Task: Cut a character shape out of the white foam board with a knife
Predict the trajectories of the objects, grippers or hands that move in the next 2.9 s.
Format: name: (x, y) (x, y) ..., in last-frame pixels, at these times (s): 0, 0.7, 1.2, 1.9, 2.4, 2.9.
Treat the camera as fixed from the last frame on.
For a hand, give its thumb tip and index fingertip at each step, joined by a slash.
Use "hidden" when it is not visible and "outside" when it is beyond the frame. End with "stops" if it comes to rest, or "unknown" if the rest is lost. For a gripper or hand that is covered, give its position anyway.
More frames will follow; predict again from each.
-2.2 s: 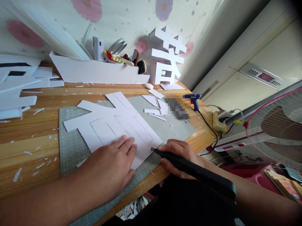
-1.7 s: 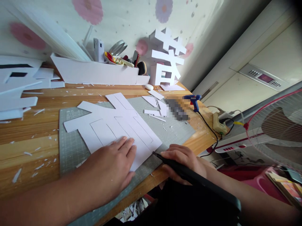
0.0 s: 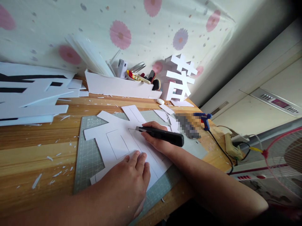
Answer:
white foam board with drawn character outline: (127, 146) (127, 146) (127, 146) (124, 153) (122, 150) (118, 150)
black utility knife: (159, 134) (167, 145) (203, 181) (175, 189) (171, 170) (168, 160)
left hand: (146, 191)/(148, 165) (146, 189)/(146, 164) (142, 187)/(146, 164) (122, 131)/(120, 119) (122, 129)/(114, 122) (114, 126)/(108, 121)
right hand: (141, 135)/(142, 127) (148, 144)/(147, 139) (172, 175)/(168, 169) (161, 173)/(152, 166) (164, 154)/(159, 148) (167, 146)/(159, 139)

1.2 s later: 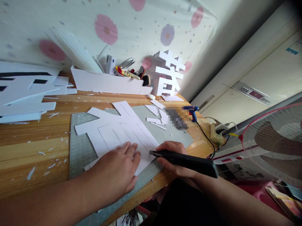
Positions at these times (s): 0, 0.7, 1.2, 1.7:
white foam board with drawn character outline: (118, 138) (117, 147) (115, 144) (111, 144)
black utility knife: (184, 161) (163, 171) (160, 157) (158, 149)
left hand: (135, 173)/(138, 154) (113, 126)/(111, 115) (113, 124)/(105, 118) (105, 121)/(99, 118)
right hand: (159, 160)/(156, 155) (150, 160)/(143, 155) (154, 144)/(149, 140) (157, 137)/(150, 132)

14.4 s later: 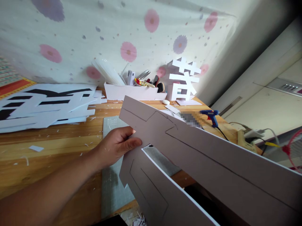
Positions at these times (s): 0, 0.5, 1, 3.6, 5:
white foam board with drawn character outline: (177, 164) (179, 168) (177, 160) (183, 152) (140, 122)
black utility knife: hidden hidden (161, 138) (163, 133) (190, 131)
left hand: (144, 139)/(130, 145) (145, 143)/(136, 142) (144, 130)/(136, 141) (148, 134)/(144, 141) (125, 116)/(119, 121)

